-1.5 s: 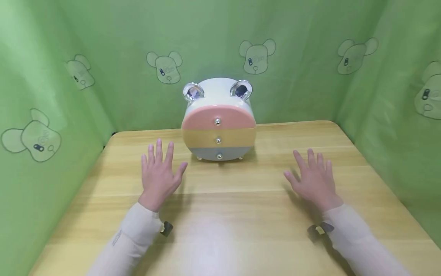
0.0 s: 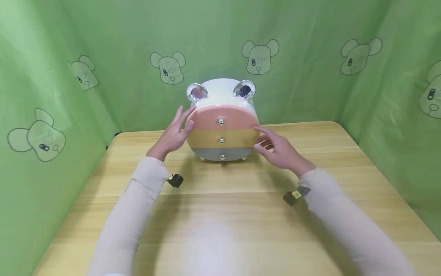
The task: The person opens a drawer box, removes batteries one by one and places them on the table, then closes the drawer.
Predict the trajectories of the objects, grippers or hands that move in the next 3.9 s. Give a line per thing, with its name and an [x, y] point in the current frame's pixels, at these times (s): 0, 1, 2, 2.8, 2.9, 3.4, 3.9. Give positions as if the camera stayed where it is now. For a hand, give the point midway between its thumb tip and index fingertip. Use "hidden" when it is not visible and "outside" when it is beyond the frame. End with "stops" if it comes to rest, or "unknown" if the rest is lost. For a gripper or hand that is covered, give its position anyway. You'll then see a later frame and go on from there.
left hand: [206, 112] [214, 101] stops
right hand: [264, 137] [236, 125] [226, 126] [227, 126] [226, 126] [227, 128] [227, 132]

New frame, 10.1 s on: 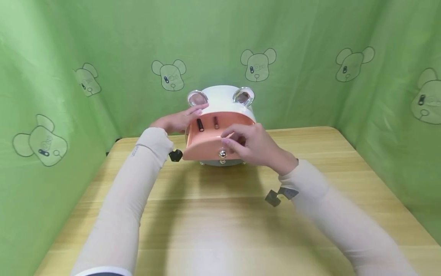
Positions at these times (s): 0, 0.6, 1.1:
right hand: [234, 142] [239, 121] [240, 122]

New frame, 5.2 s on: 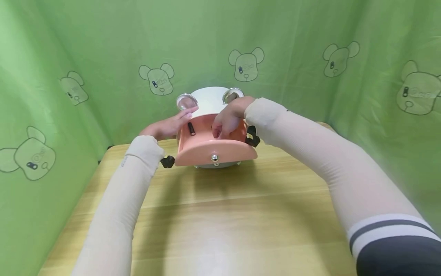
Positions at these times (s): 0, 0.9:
brown battery: [212, 131] [219, 136]
right hand: [229, 142] [240, 139]

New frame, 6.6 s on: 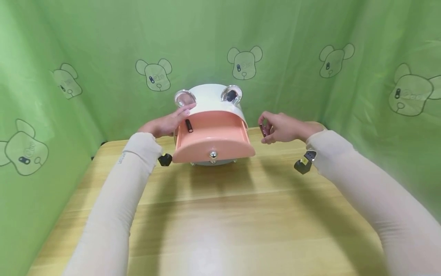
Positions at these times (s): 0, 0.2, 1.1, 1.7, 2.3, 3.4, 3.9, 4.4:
brown battery: [263, 131] [265, 134] [271, 146] [272, 153] [274, 158] [281, 166] [284, 169] [284, 170]
right hand: [271, 135] [273, 137] [277, 141] [280, 152] [282, 157] [287, 166] stops

